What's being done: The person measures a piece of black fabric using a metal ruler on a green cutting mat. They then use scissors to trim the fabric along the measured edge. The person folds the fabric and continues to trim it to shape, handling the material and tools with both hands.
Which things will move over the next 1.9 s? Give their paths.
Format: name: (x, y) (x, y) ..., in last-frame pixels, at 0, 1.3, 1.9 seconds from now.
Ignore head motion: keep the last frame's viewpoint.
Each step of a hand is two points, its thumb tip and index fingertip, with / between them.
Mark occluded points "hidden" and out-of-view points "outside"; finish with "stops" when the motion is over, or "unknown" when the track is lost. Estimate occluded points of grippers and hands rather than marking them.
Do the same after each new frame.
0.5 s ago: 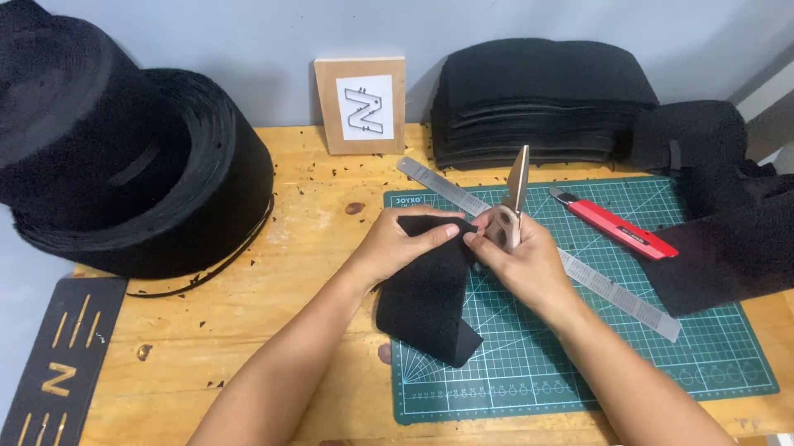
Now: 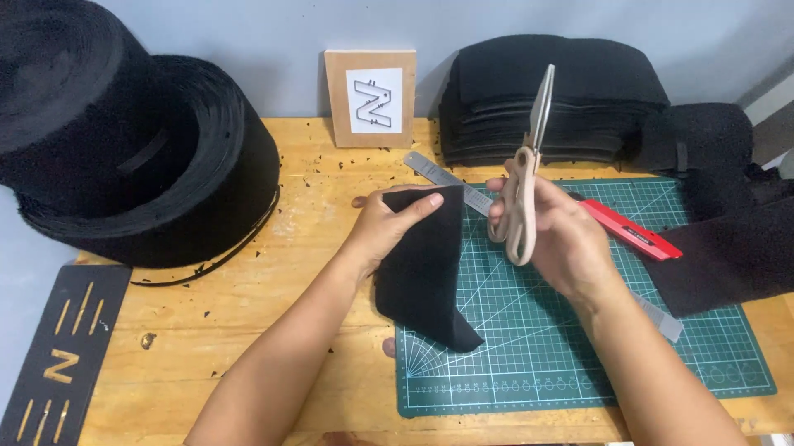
scissors with beige handles: (528, 167) (484, 222) (476, 220)
left hand: (441, 201)/(438, 192) (434, 200)/(431, 188) (428, 201)/(419, 157)
right hand: (528, 225)/(499, 166) (491, 258)/(473, 221) (480, 259)/(476, 208)

